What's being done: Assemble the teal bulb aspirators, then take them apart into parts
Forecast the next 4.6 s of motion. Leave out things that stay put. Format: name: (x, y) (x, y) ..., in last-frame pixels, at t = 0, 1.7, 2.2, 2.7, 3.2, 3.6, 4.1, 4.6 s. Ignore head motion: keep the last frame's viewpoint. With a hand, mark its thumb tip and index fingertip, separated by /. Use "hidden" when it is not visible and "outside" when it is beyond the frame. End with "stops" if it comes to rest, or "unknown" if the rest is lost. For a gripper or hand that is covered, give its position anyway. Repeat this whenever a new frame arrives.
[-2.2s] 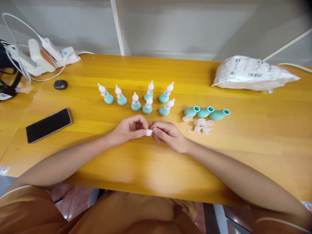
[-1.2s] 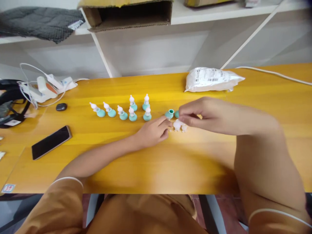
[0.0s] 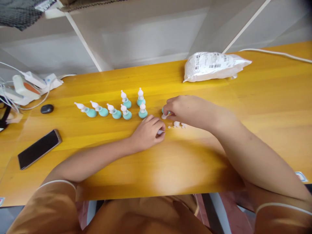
clear plastic connector: (165, 116) (158, 124) (158, 122) (161, 121) (164, 124) (163, 123) stops
left hand: (163, 131)/(162, 132) (163, 124)/(163, 127) (163, 127)/(155, 131) (161, 125)/(160, 130) (169, 130)/(165, 130) (170, 128)/(164, 127) (171, 131)/(162, 127) (172, 132)/(161, 127)
right hand: (169, 113)/(170, 117) (172, 124)/(173, 129) (179, 123)/(179, 125) (173, 125)/(177, 128) (171, 125)/(171, 128) (170, 125)/(171, 130) (170, 124)/(173, 129) (167, 126)/(171, 130)

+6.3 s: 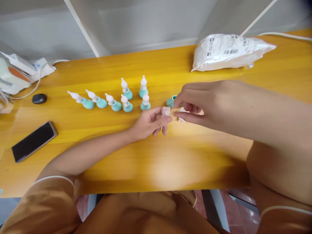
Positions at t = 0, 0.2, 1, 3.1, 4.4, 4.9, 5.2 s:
white nozzle tip: hidden hidden hidden hidden (170, 120) (164, 114) (170, 119)
clear plastic connector: (166, 112) (166, 113) (168, 115) (172, 123) (180, 112) (174, 113) (178, 116)
left hand: (175, 118)/(167, 121) (174, 118)/(166, 121) (177, 122)/(168, 123) (180, 134)/(165, 130) (175, 126)/(176, 122) (172, 119)/(167, 116) (175, 124)/(167, 117)
right hand: (176, 115)/(175, 114) (181, 110)/(179, 110) unknown

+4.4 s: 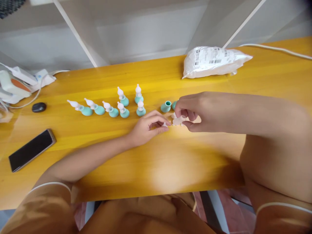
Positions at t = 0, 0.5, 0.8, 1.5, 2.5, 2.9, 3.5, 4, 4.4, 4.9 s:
white nozzle tip: (165, 124) (158, 119) (164, 124) (169, 125) (167, 128) (167, 127) (166, 125) (165, 126) (164, 127) (163, 124)
clear plastic connector: (174, 117) (167, 118) (171, 120) (179, 126) (174, 129) (175, 127) (177, 125) (175, 126) (172, 127) (172, 122)
left hand: (169, 130)/(170, 127) (166, 123)/(162, 120) (169, 128)/(162, 122) (170, 127)/(159, 122) (171, 135)/(162, 128) (171, 133)/(160, 128) (172, 131)/(164, 126) (173, 133)/(162, 128) (172, 133)/(160, 129) (173, 129)/(163, 126)
right hand: (190, 120)/(187, 120) (167, 121)/(169, 120) (171, 124)/(167, 122) (176, 130)/(170, 125) (176, 131)/(173, 133) (173, 131)/(173, 128) (174, 130)/(173, 123) (176, 129)/(175, 127) (174, 130)/(175, 129) (179, 121)/(175, 117)

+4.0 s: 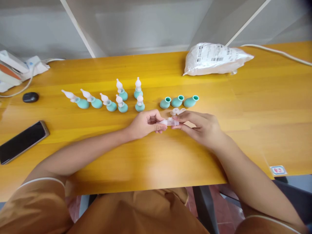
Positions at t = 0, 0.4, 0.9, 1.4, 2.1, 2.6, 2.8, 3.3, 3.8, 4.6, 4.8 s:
white nozzle tip: (164, 122) (162, 123) (161, 119) (159, 122) (183, 105) (196, 103) (194, 101) (182, 107) (179, 116) (176, 123) (176, 122)
clear plastic connector: (173, 122) (171, 123) (171, 118) hidden hidden (187, 108) (186, 108) (175, 114) (170, 117) (168, 122) (168, 123)
teal rubber bulb: (165, 103) (165, 103) (165, 103) (165, 103) (165, 103) (167, 118) (169, 123) (163, 123) (156, 120) (155, 124) (155, 124)
left hand: (171, 129)/(161, 124) (170, 129)/(158, 125) (171, 125)/(162, 122) (171, 124)/(159, 124) (160, 121)/(171, 106) (167, 124)/(169, 123) (169, 130)/(174, 112) (163, 129)/(169, 118) (165, 121)/(165, 116) (168, 127)/(164, 121) (169, 127)/(164, 122)
right hand: (174, 125)/(173, 124) (172, 127)/(173, 125) (178, 117)/(174, 113) (168, 123)/(160, 120) (179, 111)/(181, 103) (188, 108)/(191, 103) (187, 109)/(191, 97) (180, 113)/(182, 103) (175, 121)/(172, 116) (173, 125)/(169, 123) (173, 126)/(169, 124)

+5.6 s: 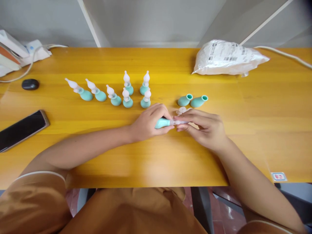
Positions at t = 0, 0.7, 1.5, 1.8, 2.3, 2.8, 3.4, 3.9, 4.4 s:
white nozzle tip: (182, 122) (183, 123) (182, 124) (182, 124) (199, 113) (189, 65) (167, 76) stops
clear plastic connector: (174, 122) (174, 123) (174, 124) (174, 124) (188, 116) (179, 72) (164, 82) stops
teal rubber bulb: (162, 123) (162, 123) (163, 125) (163, 125) (173, 121) (167, 82) (160, 89) stops
left hand: (173, 126)/(170, 122) (174, 127)/(169, 123) (174, 128)/(169, 124) (174, 129)/(170, 124) (177, 137)/(177, 113) (162, 123)/(170, 119) (167, 134)/(173, 135) (165, 136)/(172, 137) (165, 131)/(168, 136)
right hand: (178, 126)/(173, 120) (177, 127)/(172, 121) (177, 127)/(171, 122) (177, 128)/(172, 123) (191, 116)/(188, 112) (178, 71)/(179, 56) (165, 78)/(158, 80) unknown

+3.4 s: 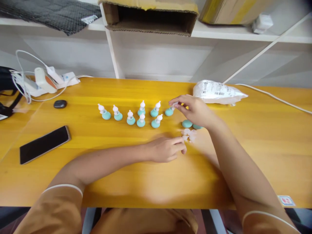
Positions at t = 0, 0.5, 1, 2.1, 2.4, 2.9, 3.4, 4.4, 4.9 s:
white nozzle tip: (186, 132) (186, 132) (186, 132) (186, 132) (188, 129) (183, 131) (185, 135) (181, 138) (179, 140)
left hand: (176, 152)/(183, 154) (175, 154)/(181, 156) (175, 149)/(178, 154) (176, 149)/(186, 143) (177, 145)/(184, 143) (178, 142)/(176, 142) (186, 143)/(173, 136) (189, 144)/(174, 135) (191, 143)/(179, 137)
right hand: (175, 105)/(168, 106) (275, 84)/(250, 87) (200, 133)/(197, 135) (205, 132)/(205, 134) (203, 133)/(203, 134) (195, 135)/(198, 135) (196, 138)/(198, 134) (193, 139)/(194, 138) (190, 142)/(189, 140)

